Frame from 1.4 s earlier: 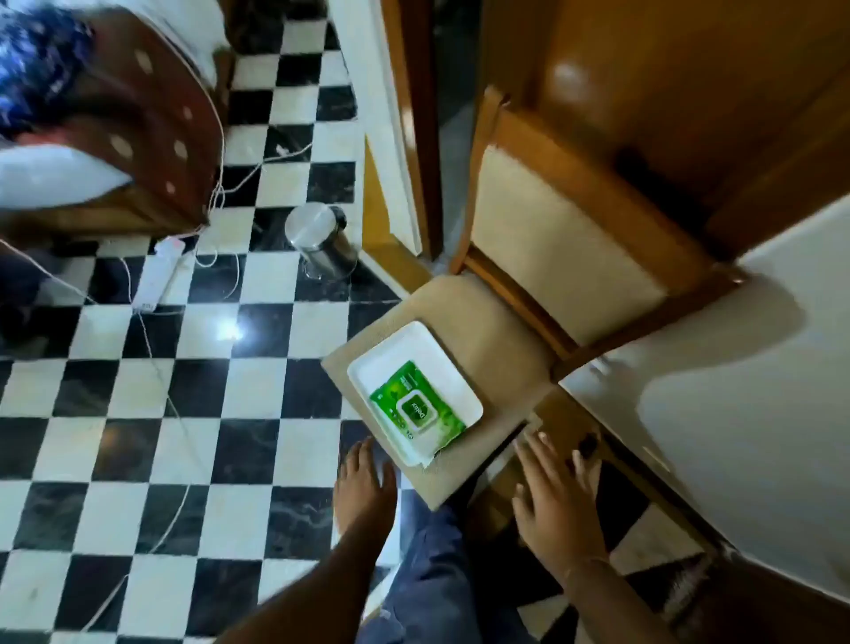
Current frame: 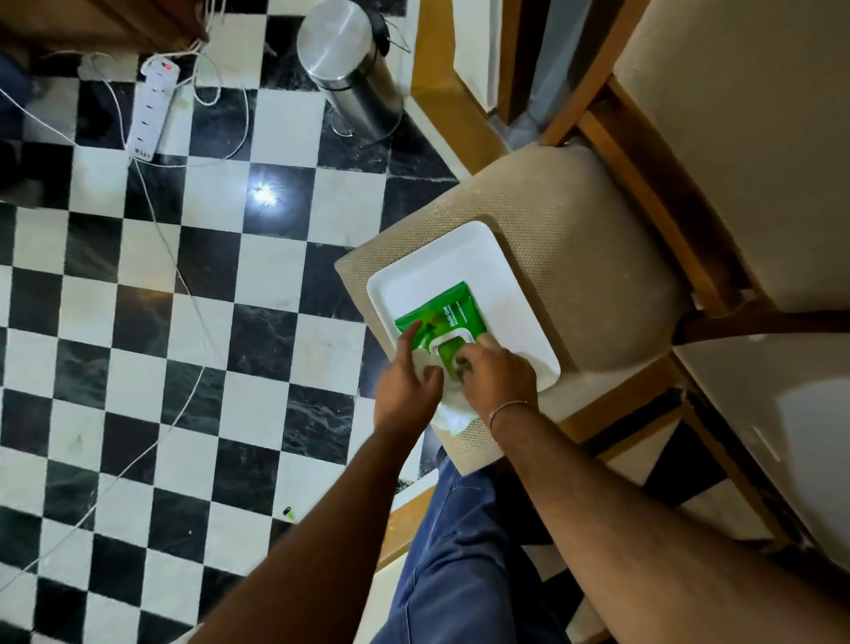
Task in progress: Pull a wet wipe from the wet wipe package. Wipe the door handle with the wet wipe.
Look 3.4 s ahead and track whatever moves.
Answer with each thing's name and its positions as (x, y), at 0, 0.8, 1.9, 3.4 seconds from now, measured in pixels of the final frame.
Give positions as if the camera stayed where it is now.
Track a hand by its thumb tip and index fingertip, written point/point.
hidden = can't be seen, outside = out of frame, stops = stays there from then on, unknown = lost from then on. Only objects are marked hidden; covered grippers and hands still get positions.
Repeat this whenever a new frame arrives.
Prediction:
green wet wipe package: (448, 348) (446, 373) hidden hidden
left hand: (434, 369)/(418, 323) (509, 350)/(520, 342) unknown
right hand: (466, 368)/(460, 359) (631, 436)/(640, 435) unknown

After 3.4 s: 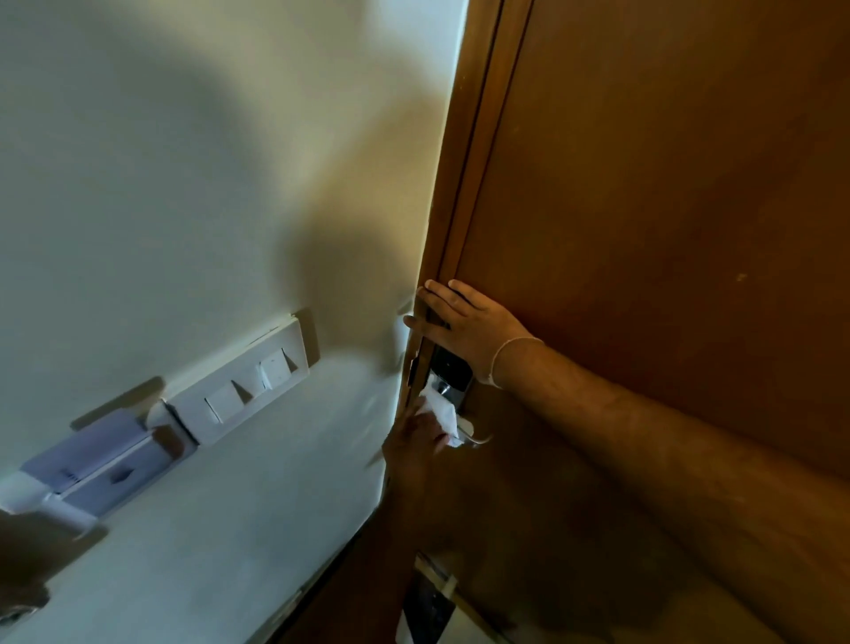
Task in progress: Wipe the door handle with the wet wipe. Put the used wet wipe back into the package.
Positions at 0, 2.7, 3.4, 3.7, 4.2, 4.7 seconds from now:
white wet wipe: (442, 413) (432, 404) (356, 507) outside outside outside
left hand: (437, 425)/(435, 410) (425, 403)/(425, 403) (367, 514)/(359, 485) outside outside outside
right hand: (473, 360)/(408, 312) (466, 362)/(419, 331) (385, 518)/(374, 521) outside outside outside

